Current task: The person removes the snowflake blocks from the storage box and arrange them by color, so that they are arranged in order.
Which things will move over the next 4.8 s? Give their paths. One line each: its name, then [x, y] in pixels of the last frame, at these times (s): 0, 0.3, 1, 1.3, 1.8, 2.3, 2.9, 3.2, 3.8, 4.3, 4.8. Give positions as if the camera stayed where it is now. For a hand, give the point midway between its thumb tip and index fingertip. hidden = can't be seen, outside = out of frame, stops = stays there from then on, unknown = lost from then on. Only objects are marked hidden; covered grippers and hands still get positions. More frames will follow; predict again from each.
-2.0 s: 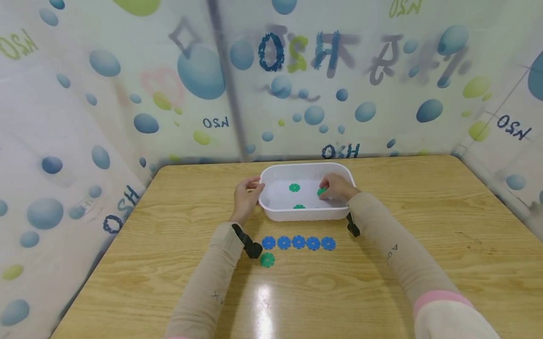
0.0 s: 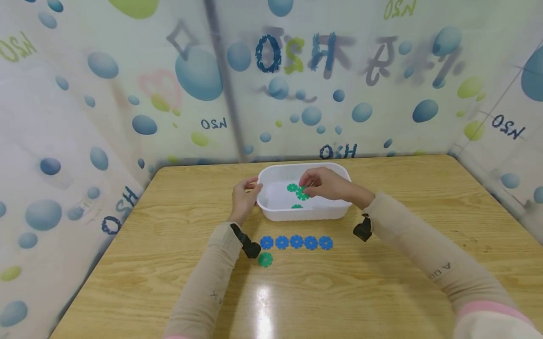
green snowflake block: [303, 193] [297, 203] [288, 248] [284, 256] stops
right hand: [298, 190] [292, 200] [281, 243] [277, 251] [276, 253] [276, 254] [276, 256] [276, 256] [278, 243] [283, 205] [288, 186]

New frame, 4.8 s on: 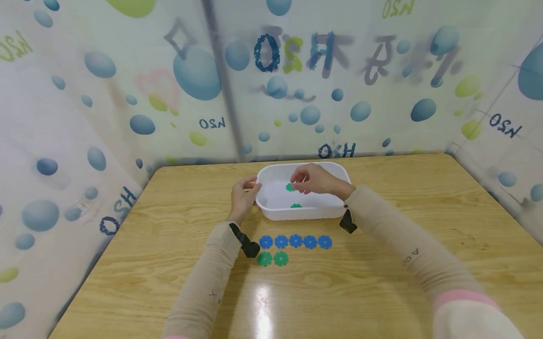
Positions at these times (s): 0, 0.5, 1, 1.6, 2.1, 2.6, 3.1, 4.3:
right hand: [287, 186] [297, 203] [299, 209] [303, 209] [306, 210] [307, 210] [310, 202] [309, 191]

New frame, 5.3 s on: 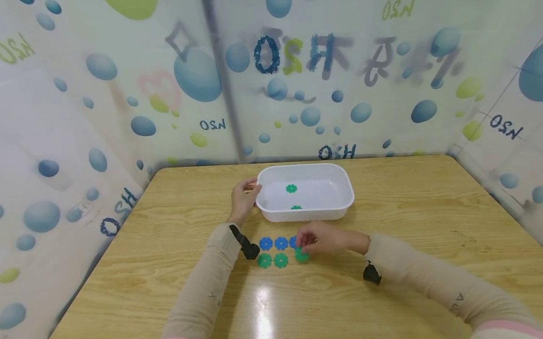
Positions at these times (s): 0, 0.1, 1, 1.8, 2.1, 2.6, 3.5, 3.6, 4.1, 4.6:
right hand: [295, 250] [295, 252] [292, 254] [290, 255] [290, 255] [291, 254] [295, 196] [295, 194] [294, 204] [293, 209]

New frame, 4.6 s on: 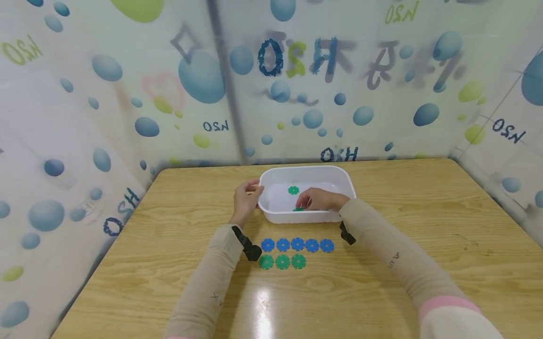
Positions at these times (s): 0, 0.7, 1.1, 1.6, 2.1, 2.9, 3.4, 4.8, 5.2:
green snowflake block: [298, 210] [296, 209] [297, 208] [300, 204] [303, 203] [307, 190] [310, 191] [316, 251] [317, 257]
right hand: [295, 211] [291, 209] [292, 209] [294, 204] [296, 202] [300, 189] [304, 190] [310, 247] [310, 253]

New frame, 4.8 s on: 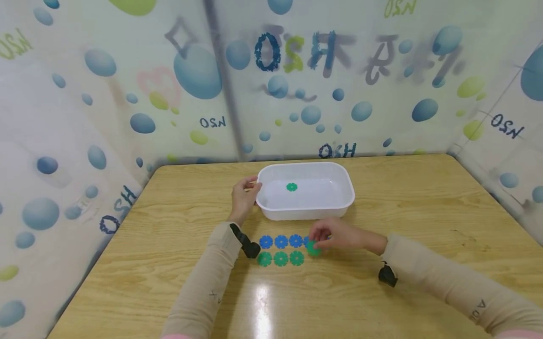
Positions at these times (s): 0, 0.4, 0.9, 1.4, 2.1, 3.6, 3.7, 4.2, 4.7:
green snowflake block: [314, 249] [314, 254] [314, 255] [313, 258] stops
right hand: [307, 245] [308, 251] [308, 253] [308, 256] [307, 255] [290, 174] [289, 172] [284, 172] [287, 163]

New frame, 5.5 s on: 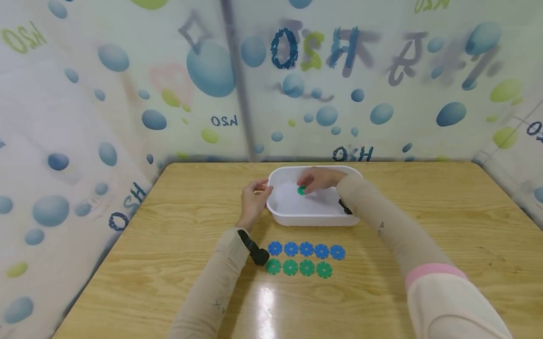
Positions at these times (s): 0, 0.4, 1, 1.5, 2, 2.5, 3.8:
green snowflake block: [302, 190] [302, 195] [303, 198] [305, 187] [314, 188] [333, 235] [342, 269]
right hand: [297, 189] [295, 194] [298, 199] [300, 185] [308, 187] [325, 233] [334, 266]

